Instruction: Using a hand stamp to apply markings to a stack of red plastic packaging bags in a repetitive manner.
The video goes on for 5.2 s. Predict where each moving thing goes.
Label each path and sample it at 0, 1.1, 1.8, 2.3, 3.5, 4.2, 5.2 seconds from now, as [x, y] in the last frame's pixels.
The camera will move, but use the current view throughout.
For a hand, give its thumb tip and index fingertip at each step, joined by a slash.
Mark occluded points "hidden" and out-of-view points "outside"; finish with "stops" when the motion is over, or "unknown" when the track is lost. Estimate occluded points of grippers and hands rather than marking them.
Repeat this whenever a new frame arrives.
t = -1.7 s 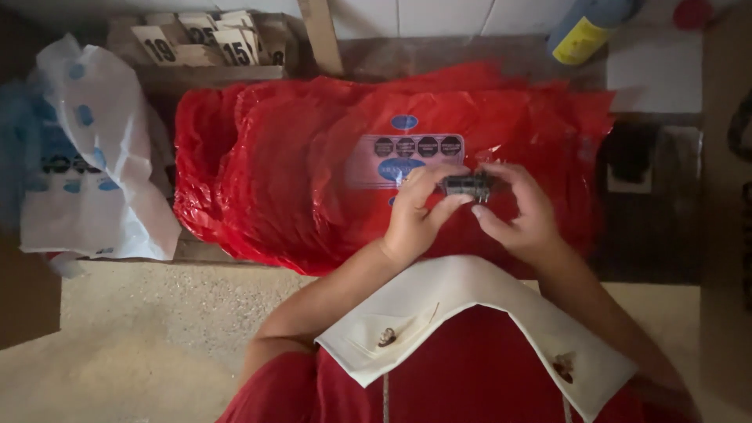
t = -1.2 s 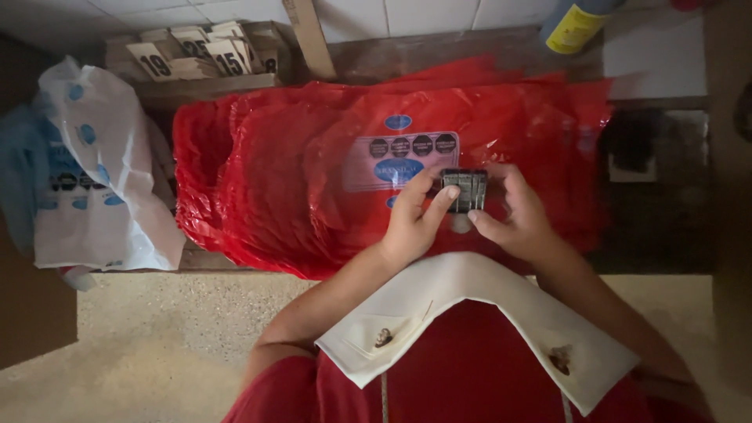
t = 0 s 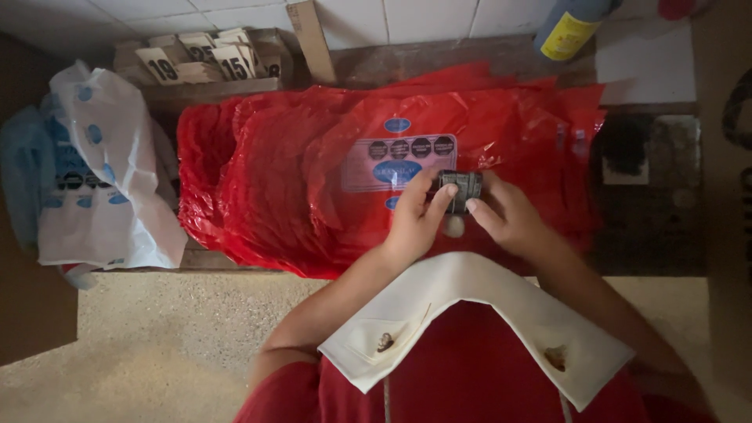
left hand: [453, 190]/[449, 171] [452, 185]/[449, 168] [456, 190]/[453, 170] [457, 193]/[453, 172] [460, 199]/[463, 176] [458, 209]/[465, 190] [451, 207]/[466, 190]
right hand: [469, 205]/[468, 187] [465, 217]/[470, 181] [473, 210]/[471, 195] [466, 210]/[471, 198] [472, 219]/[477, 189] [475, 220]/[484, 178] [486, 214]/[490, 173]

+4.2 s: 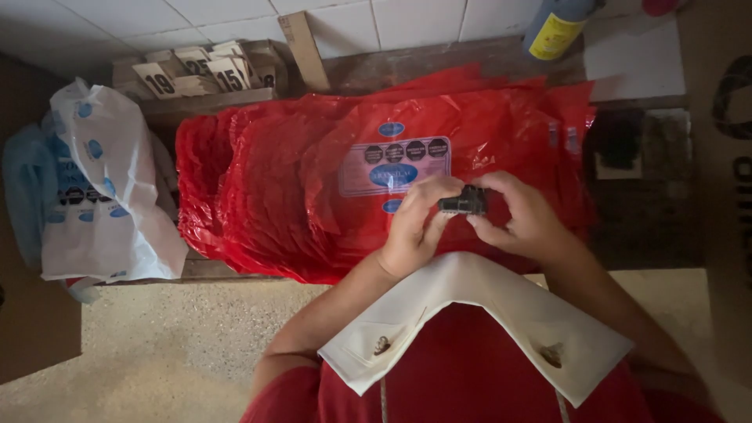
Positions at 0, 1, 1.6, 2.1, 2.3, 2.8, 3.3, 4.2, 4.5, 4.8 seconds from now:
metal hand stamp with white and red handle: [464, 201] [463, 195] [462, 194] [504, 209] [537, 196] [530, 196] [530, 196] hidden hidden hidden
blue ink bottle with yellow label: [557, 28] [557, 28] [557, 28] [557, 28] [557, 28] [557, 28] [562, 21] [569, 154] [573, 177] [574, 198]
red bottle cap with applicator stick: hidden hidden hidden hidden hidden outside outside [686, 130] [683, 145] [681, 184]
left hand: [451, 208]/[458, 190] [444, 207]/[458, 190] [445, 202]/[456, 185] [474, 214]/[483, 183] [446, 203]/[437, 158] [406, 200]/[379, 153] [414, 197]/[380, 144] [594, 205]/[580, 112] [600, 242]/[600, 137] [586, 258]/[613, 169]
right hand: [470, 220]/[477, 177] [481, 213]/[483, 172] [479, 210]/[482, 175] [490, 240]/[497, 180] [509, 216]/[540, 177] [546, 156]/[583, 114] [554, 25]/outside [643, 129]/[667, 109] [636, 132]/[655, 137] [674, 199]/[644, 175]

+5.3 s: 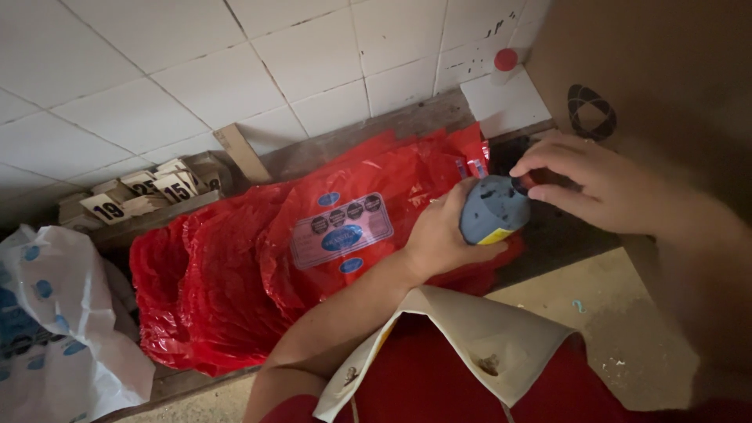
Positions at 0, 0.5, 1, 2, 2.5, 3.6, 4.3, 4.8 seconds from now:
red bottle cap with applicator stick: [531, 181] [542, 162] [642, 125] [664, 132] [632, 144] [663, 133] [671, 128] [634, 144]
left hand: [504, 251]/[481, 179] [504, 249]/[477, 181] [501, 245]/[473, 179] [499, 245]/[470, 179] [500, 245]/[470, 179] [497, 242]/[465, 177] stops
right hand: [538, 193]/[515, 176] [540, 179]/[527, 159] [621, 143]/[614, 109] [625, 158]/[631, 116] [601, 168]/[602, 147] [631, 154]/[638, 116] [624, 154]/[634, 110] [600, 170]/[623, 162]

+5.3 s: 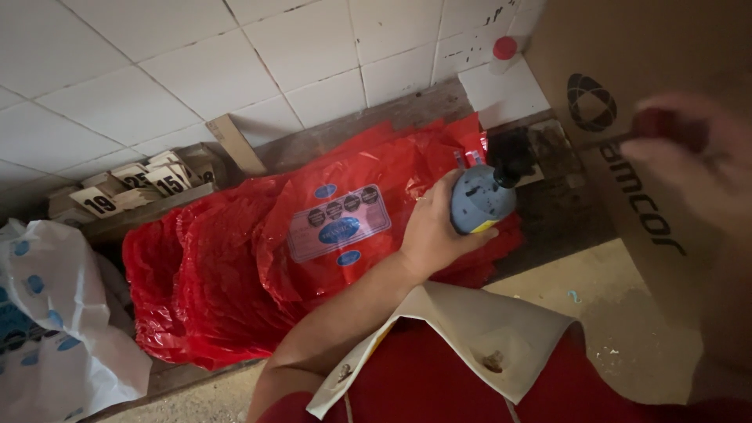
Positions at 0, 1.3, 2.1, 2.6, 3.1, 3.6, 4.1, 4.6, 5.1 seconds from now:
blue ink bottle with yellow label: [483, 200] [480, 199] [371, 183] [348, 188] [354, 190] [357, 192] [364, 194] [366, 195] [400, 200]
red bottle cap with applicator stick: [667, 128] [664, 132] [593, 130] [567, 127] [573, 122] [566, 124] [555, 135] [567, 131] [598, 130]
left hand: [494, 236]/[462, 172] [493, 235]/[460, 172] [407, 200]/[352, 169] [384, 200]/[328, 179] [390, 204]/[333, 180] [394, 207]/[337, 181] [399, 209]/[346, 182] [401, 210]/[348, 184] [421, 219]/[375, 179]
right hand: [621, 154]/[631, 113] [625, 159]/[634, 124] [572, 124]/[586, 115] [549, 125]/[563, 119] [552, 123]/[570, 115] [547, 123]/[563, 116] [538, 134]/[553, 128] [548, 134]/[563, 129] [572, 135]/[578, 113]

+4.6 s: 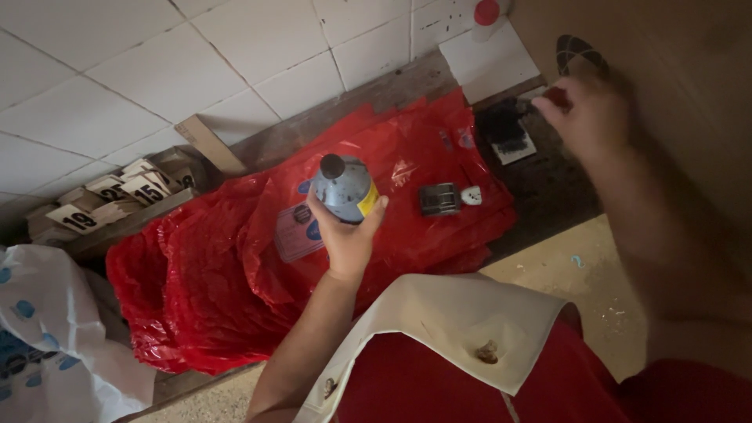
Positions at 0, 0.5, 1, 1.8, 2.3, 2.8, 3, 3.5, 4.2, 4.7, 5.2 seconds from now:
blue ink bottle with yellow label: [345, 189] [384, 190] [401, 194] [408, 197] [405, 196] [412, 200] [411, 197] [414, 201] [411, 199] [402, 105] [413, 57]
red bottle cap with applicator stick: [556, 99] [583, 103] [444, 172] [441, 177] [451, 180] [457, 187] [452, 188] [456, 192] [442, 184] [416, 76] [415, 20]
left hand: [384, 203]/[325, 179] [405, 211]/[353, 172] [414, 219]/[371, 175] [411, 220]/[381, 174] [396, 208]/[383, 173] [401, 217]/[392, 176] [402, 219]/[388, 174] [399, 218]/[394, 179] [404, 221]/[385, 174] [396, 228]/[353, 176] [374, 242]/[357, 213]
right hand: [536, 104]/[552, 97] [555, 112]/[561, 86] [448, 185]/[419, 159] [445, 191]/[428, 166] [439, 191]/[443, 173] [452, 196]/[446, 168] [456, 199]/[439, 177] [448, 194]/[445, 177] [435, 212]/[435, 167] [394, 141]/[407, 79] [398, 71]/[417, 19]

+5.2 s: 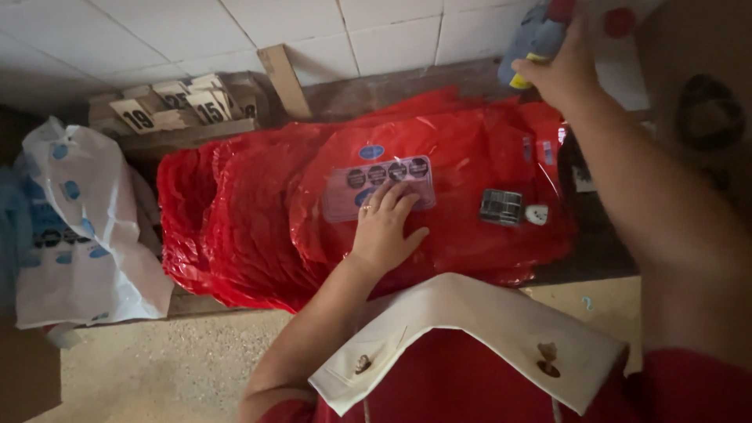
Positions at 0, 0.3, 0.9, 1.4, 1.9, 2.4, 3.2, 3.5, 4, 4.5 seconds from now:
metal hand stamp with white and red handle: [510, 208] [510, 208] [517, 203] [600, 180] [654, 153] [640, 132] [613, 129] [633, 125] [609, 157] [504, 164]
left hand: [424, 231]/[416, 197] [425, 226]/[420, 192] [451, 219]/[454, 181] [453, 220]/[446, 179] [452, 218]/[447, 178] [451, 219]/[447, 178] [452, 218]/[447, 179] [451, 218]/[445, 178] [443, 211]/[441, 190] [438, 232]/[428, 176]
right hand: [517, 61]/[563, 8] [533, 152]/[547, 148] [536, 223]/[539, 201] [599, 191]/[632, 164] [651, 169]/[694, 145] [648, 139]/[681, 102] [622, 133]/[643, 99] [641, 134]/[671, 101] [641, 165]/[633, 152] [525, 152]/[535, 142]

